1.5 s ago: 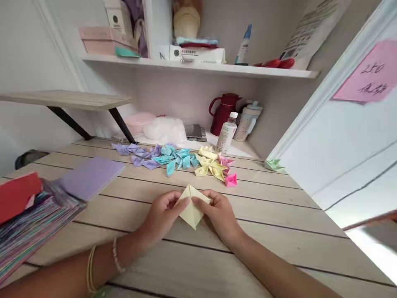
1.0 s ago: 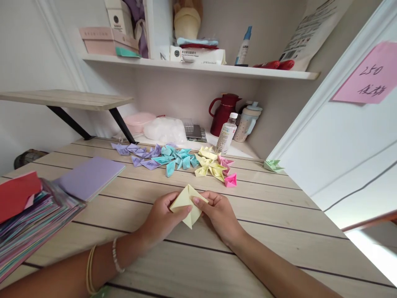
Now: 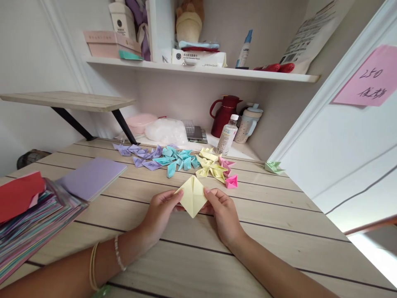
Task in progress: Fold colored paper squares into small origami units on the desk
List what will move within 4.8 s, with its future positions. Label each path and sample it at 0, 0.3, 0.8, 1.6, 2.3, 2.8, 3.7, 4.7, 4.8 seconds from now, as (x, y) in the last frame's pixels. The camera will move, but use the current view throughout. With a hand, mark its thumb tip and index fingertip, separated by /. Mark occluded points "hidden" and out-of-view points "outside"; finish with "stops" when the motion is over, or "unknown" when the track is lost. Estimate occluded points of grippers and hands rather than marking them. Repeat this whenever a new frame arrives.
left hand: (185, 192)/(191, 194) (180, 191)/(188, 198) (187, 197)/(186, 193) (186, 195)/(184, 192) (187, 197)/(186, 193) (192, 204)/(193, 200) (192, 205)/(190, 209) (186, 194)/(186, 202) (186, 193)/(187, 202)
right hand: (207, 190)/(205, 200) (207, 190)/(206, 201) (205, 193)/(199, 195) (201, 199)/(201, 196) (202, 195)/(202, 196) (198, 198)/(194, 194) (198, 198)/(193, 194) (200, 199)/(195, 187) (199, 201)/(196, 184)

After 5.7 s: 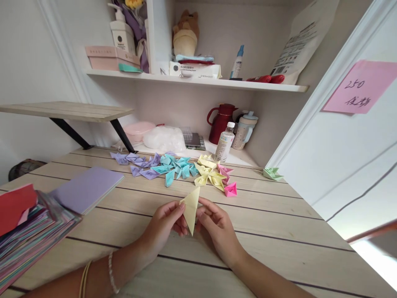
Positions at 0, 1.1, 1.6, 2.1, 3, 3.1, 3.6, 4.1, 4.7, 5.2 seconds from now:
pale yellow folded origami paper: (191, 209) (193, 224) (197, 216) (192, 217) (188, 209) (187, 210) (191, 206) (188, 205) (192, 214) (191, 209)
left hand: (187, 205)/(187, 219) (191, 211)/(194, 218) (187, 211)/(189, 216) (192, 213)/(188, 205) (184, 204)/(187, 208) (184, 205)/(186, 212) (186, 208)/(182, 204) (188, 211)/(185, 203) (193, 219)/(189, 214) (183, 204)/(187, 207)
right hand: (199, 211)/(192, 197) (195, 220)/(195, 214) (194, 217)/(194, 213) (195, 226)/(192, 216) (198, 208)/(189, 205) (196, 209)/(189, 209) (197, 210)/(190, 204) (197, 211)/(192, 208) (199, 209)/(199, 214) (195, 215)/(194, 199)

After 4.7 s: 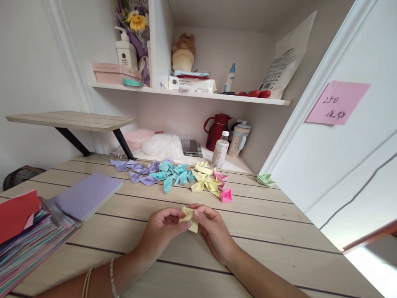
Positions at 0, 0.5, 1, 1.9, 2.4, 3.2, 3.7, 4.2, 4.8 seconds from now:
pale yellow folded origami paper: (189, 219) (188, 214) (186, 221) (188, 218) (185, 214) (186, 217) (187, 222) (190, 227) (187, 234)
left hand: (190, 224)/(186, 219) (181, 209)/(185, 213) (182, 213)/(180, 211) (183, 213)/(182, 218) (180, 209)/(178, 212) (182, 211)/(184, 210) (184, 213)/(186, 218) (187, 219)/(192, 223) (187, 223)/(186, 233)
right hand: (195, 214)/(195, 219) (191, 220)/(191, 204) (187, 232)/(183, 224) (196, 212)/(193, 215) (196, 212)/(193, 213) (195, 213)/(191, 206) (193, 215)/(187, 209) (194, 215)/(190, 211) (189, 220)/(187, 219)

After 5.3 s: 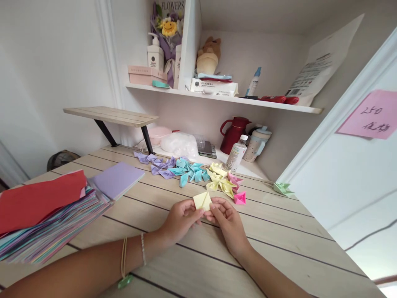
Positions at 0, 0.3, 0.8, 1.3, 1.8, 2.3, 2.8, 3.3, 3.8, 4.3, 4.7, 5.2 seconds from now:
pale yellow folded origami paper: (203, 202) (208, 203) (204, 202) (205, 205) (204, 206) (198, 215) (202, 210) (203, 208) (206, 213) stops
left hand: (204, 210)/(205, 212) (201, 204)/(200, 203) (202, 205)/(198, 204) (202, 206)/(200, 211) (203, 208)/(196, 205) (201, 206)/(199, 211) (204, 211)/(199, 211) (201, 203)/(197, 202) (203, 207)/(198, 203) (205, 209)/(201, 202) (206, 213)/(204, 207) (206, 226)/(206, 215)
right hand: (212, 206)/(210, 201) (207, 212)/(206, 208) (213, 206)/(208, 207) (212, 205)/(211, 207) (212, 206)/(212, 211) (206, 213)/(205, 203) (212, 209)/(211, 213) (208, 212)/(204, 201) (209, 212)/(207, 212) (205, 216)/(200, 210) (208, 215)/(207, 213) (206, 220)/(208, 218)

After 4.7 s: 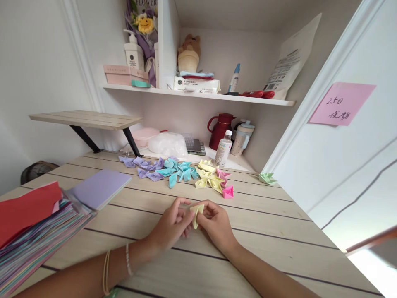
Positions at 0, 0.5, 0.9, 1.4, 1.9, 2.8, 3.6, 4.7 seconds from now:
pale yellow folded origami paper: (197, 214) (194, 215) (191, 214) (189, 213) (190, 213) (191, 208) (191, 211) (194, 208)
left hand: (193, 212)/(192, 206) (194, 225)/(194, 214) (190, 213)/(190, 216) (190, 211)/(189, 213) (192, 214)/(188, 213) (186, 211)/(187, 210) (190, 209)/(190, 212) (191, 211)/(199, 207)

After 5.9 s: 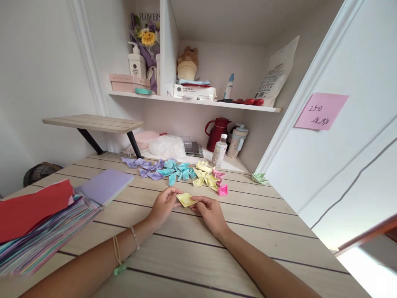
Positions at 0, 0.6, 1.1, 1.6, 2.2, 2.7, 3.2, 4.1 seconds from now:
pale yellow folded origami paper: (185, 199) (189, 205) (186, 207) (183, 210) (182, 216) (181, 211) (183, 209) (188, 205)
left hand: (178, 195)/(181, 195) (187, 204)/(186, 198) (184, 204)/(182, 200) (181, 205)/(183, 204) (186, 209)/(185, 218) (181, 203)/(186, 201) (185, 204)/(186, 195) (184, 203)/(188, 198)
right hand: (197, 204)/(190, 200) (198, 206)/(194, 196) (190, 213)/(187, 204) (188, 216)/(184, 214) (186, 216)/(185, 214) (183, 215)/(184, 209) (183, 212)/(186, 213) (189, 206)/(189, 207)

